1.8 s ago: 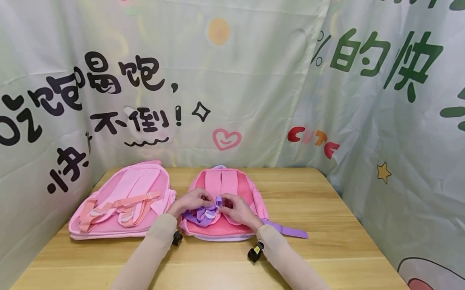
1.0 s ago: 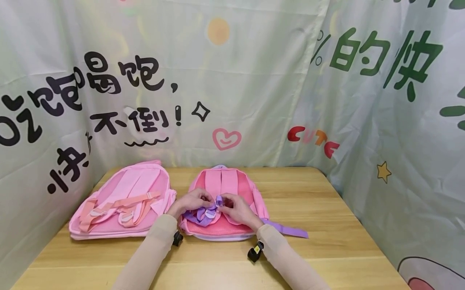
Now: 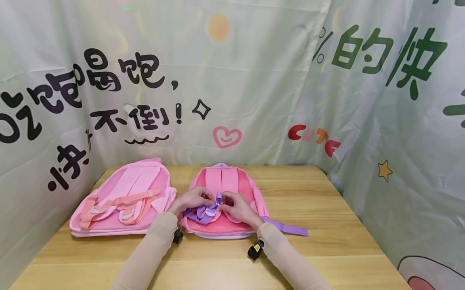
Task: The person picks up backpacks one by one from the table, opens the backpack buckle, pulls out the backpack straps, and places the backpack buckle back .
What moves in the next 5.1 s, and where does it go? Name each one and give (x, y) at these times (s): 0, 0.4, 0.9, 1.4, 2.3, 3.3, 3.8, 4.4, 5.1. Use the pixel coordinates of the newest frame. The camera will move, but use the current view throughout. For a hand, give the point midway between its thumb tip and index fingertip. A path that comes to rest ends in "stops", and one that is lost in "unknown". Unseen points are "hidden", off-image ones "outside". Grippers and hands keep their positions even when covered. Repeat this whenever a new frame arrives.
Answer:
right hand: (221, 204) (221, 204) (221, 204) (221, 204) (221, 205) (221, 205) (220, 203) (223, 198) (228, 193)

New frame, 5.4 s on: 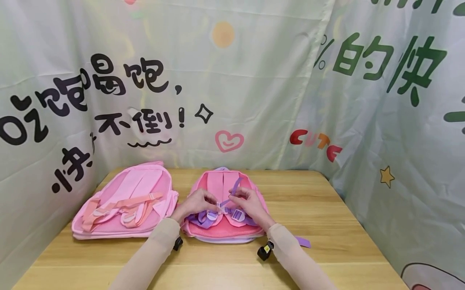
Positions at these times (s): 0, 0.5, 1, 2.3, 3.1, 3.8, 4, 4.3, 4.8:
right hand: (233, 197) (243, 189) (242, 194) (229, 206) (232, 203) (239, 205) (241, 204) (244, 201) (246, 201)

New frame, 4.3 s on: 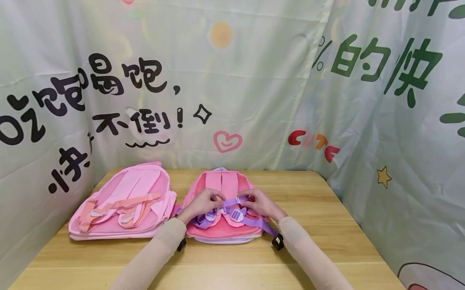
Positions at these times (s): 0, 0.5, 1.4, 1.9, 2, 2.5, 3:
right hand: (242, 202) (244, 201) (246, 202) (247, 202) (247, 202) (248, 201) (251, 200)

